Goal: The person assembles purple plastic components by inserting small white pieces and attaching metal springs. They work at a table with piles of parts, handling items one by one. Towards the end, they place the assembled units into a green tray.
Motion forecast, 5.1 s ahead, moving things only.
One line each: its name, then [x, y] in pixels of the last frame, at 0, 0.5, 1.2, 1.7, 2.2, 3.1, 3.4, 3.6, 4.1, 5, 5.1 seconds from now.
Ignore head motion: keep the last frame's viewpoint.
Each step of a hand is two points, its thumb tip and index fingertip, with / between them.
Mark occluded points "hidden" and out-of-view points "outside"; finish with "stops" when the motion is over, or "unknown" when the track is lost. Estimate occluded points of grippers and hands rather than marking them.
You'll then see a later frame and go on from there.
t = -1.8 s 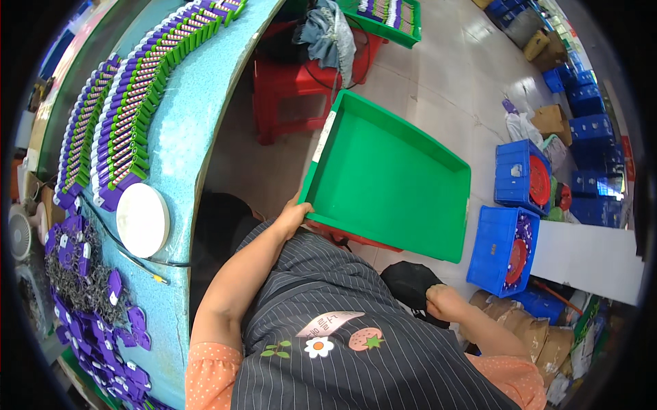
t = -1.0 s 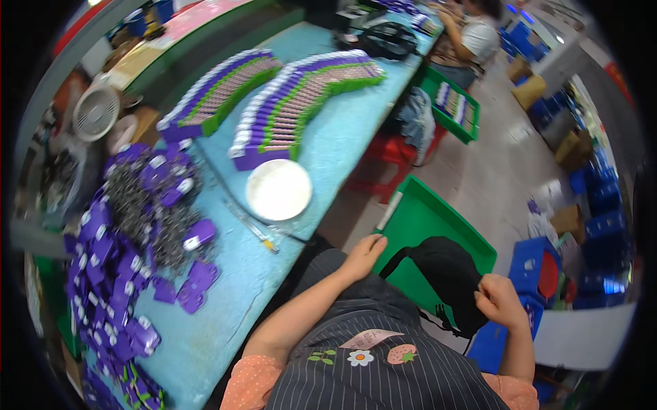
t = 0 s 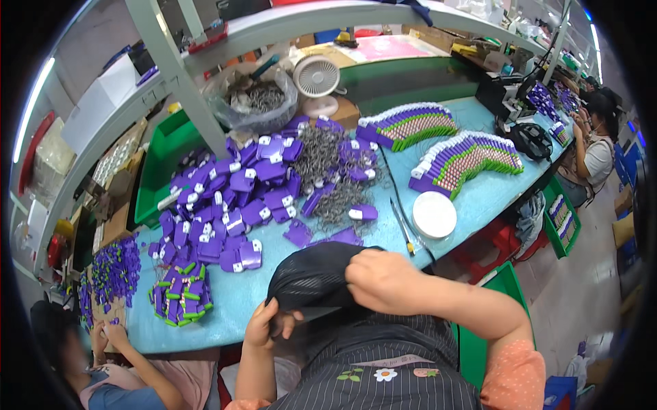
black mesh pouch: [316, 277] [327, 286] [319, 308] [319, 313] [314, 314] [346, 277] stops
bunch of purple-green assembled units: [435, 179] [435, 179] [432, 178] [425, 171] [423, 170] [510, 318] [465, 327] [458, 324] [450, 320] [448, 327] [449, 327]
left hand: [271, 297]/[292, 296] [262, 306]/[250, 292] [248, 316]/[243, 306] [249, 315]/[247, 308] [248, 314]/[246, 307] [356, 274]/[357, 250] [463, 313]/[469, 293] [423, 312]/[424, 303] [442, 295]/[440, 281] [451, 332]/[458, 320] [451, 333]/[458, 322]
right hand: [356, 287]/[360, 282] [456, 198]/[464, 181] [439, 195]/[451, 164] [429, 187]/[441, 159] [426, 188]/[440, 158] [502, 332]/[523, 320] [458, 341]/[479, 326] [451, 337]/[473, 322] [443, 333]/[466, 317] [469, 335]/[453, 337] [463, 362]/[455, 362]

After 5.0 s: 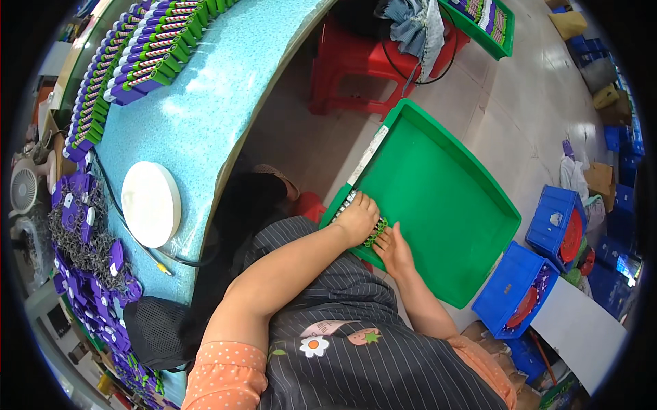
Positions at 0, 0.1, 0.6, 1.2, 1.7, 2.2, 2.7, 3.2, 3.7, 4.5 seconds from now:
green plastic tray: [426, 203] [426, 203] [424, 202] [412, 194] [398, 178] [391, 189] stops
bunch of purple-green assembled units: [364, 222] [365, 224] [365, 223] [352, 218] [328, 199] [322, 194] [327, 193] [323, 197] [329, 201] [317, 200]
bunch of purple-green assembled units: [146, 74] [146, 74] [146, 74] [146, 74] [146, 74] [146, 74] [149, 67] [147, 68] [387, 147] [347, 157]
left hand: [371, 229]/[373, 207] [371, 231]/[374, 209] [373, 226]/[367, 208] [362, 207]/[349, 201] [336, 189]/[334, 184] [344, 185]/[338, 179] [341, 181]/[342, 179] [338, 183]/[338, 180] [335, 185]/[335, 176] [354, 184]/[353, 162]
right hand: [398, 223]/[383, 225] [410, 255]/[402, 254] [419, 262]/[415, 255] [421, 237]/[415, 230] [398, 260]/[391, 256] [253, 105]/[270, 57] [167, 82]/[178, 33] [161, 83]/[174, 37] [380, 178]/[415, 146] [353, 185]/[362, 155]

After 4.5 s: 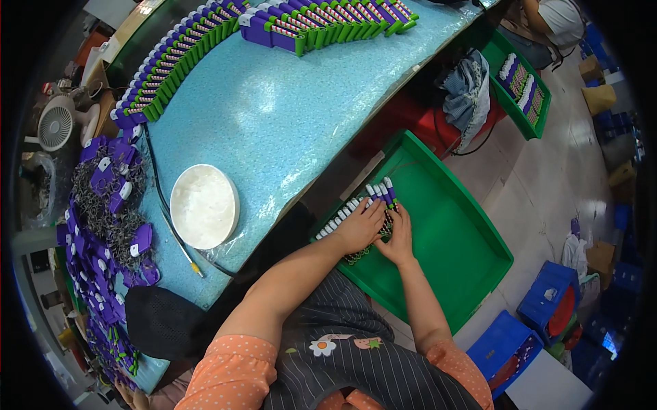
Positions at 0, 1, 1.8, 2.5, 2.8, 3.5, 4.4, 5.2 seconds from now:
bunch of purple-green assembled units: [343, 240] [338, 221] stops
bunch of purple-green assembled units: [378, 207] [375, 206] [370, 196] [371, 194] [371, 198] [373, 198] [364, 214] [369, 205]
bunch of purple-green assembled units: [293, 26] [293, 26] [293, 26] [304, 15] [289, 25] [282, 20] [279, 20] [294, 4]
left hand: [378, 233]/[382, 213] [393, 210]/[390, 199] [394, 210]/[392, 198] [411, 191]/[417, 178] [402, 201]/[403, 188] [401, 207]/[394, 194] stops
right hand: [376, 234]/[391, 209] [407, 211]/[402, 200] [417, 164]/[433, 152] [294, 41]/[346, 1] [290, 38]/outside [293, 40]/[325, 9] [277, 40]/outside [294, 33]/outside

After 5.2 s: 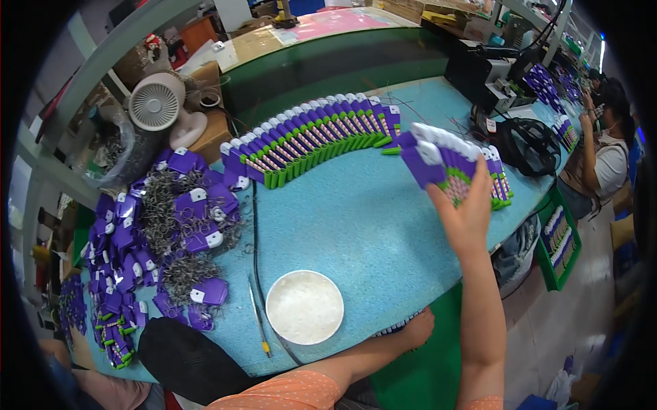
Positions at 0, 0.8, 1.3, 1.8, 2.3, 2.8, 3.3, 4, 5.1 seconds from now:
bunch of purple-green assembled units: [400, 324] [405, 324] [397, 324] [395, 322] [395, 322] [405, 338] [414, 335] stops
bunch of purple-green assembled units: [441, 164] [450, 329] [440, 313] [442, 314] [442, 317] [444, 314] [446, 306] [446, 310] [449, 311]
left hand: [427, 335]/[424, 322] [423, 333]/[425, 319] [423, 331]/[427, 318] [422, 342]/[433, 329] [426, 337]/[430, 313] [431, 323]/[434, 298] [431, 307]/[429, 285] [420, 303]/[422, 296] [419, 302]/[414, 310]
right hand: [430, 189]/[482, 154] [439, 339]/[474, 324] [430, 325]/[461, 305] [437, 327]/[464, 312] [465, 329]/[467, 323] [468, 329]/[467, 326] [456, 319]/[463, 315] [457, 333]/[461, 326] [462, 345]/[467, 341]

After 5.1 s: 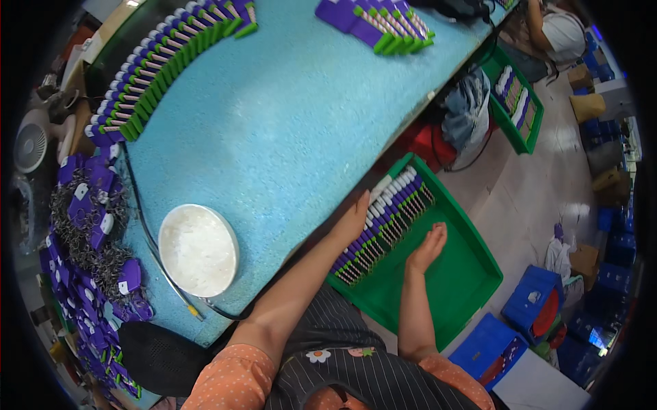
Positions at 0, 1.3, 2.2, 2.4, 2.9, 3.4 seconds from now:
bunch of purple-green assembled units: [380, 25] [434, 119] [382, 293] [381, 293] [389, 289] [386, 290]
left hand: [367, 192]/[369, 201] [364, 201]/[359, 207] [374, 214]/[357, 205] [387, 268]/[389, 263] [381, 306]/[388, 296] [378, 306]/[384, 293]
right hand: [437, 230]/[443, 224] [426, 156]/[465, 109] [389, 297]/[398, 280] [395, 288]/[395, 278] [400, 286]/[401, 278] [397, 291]/[396, 282]

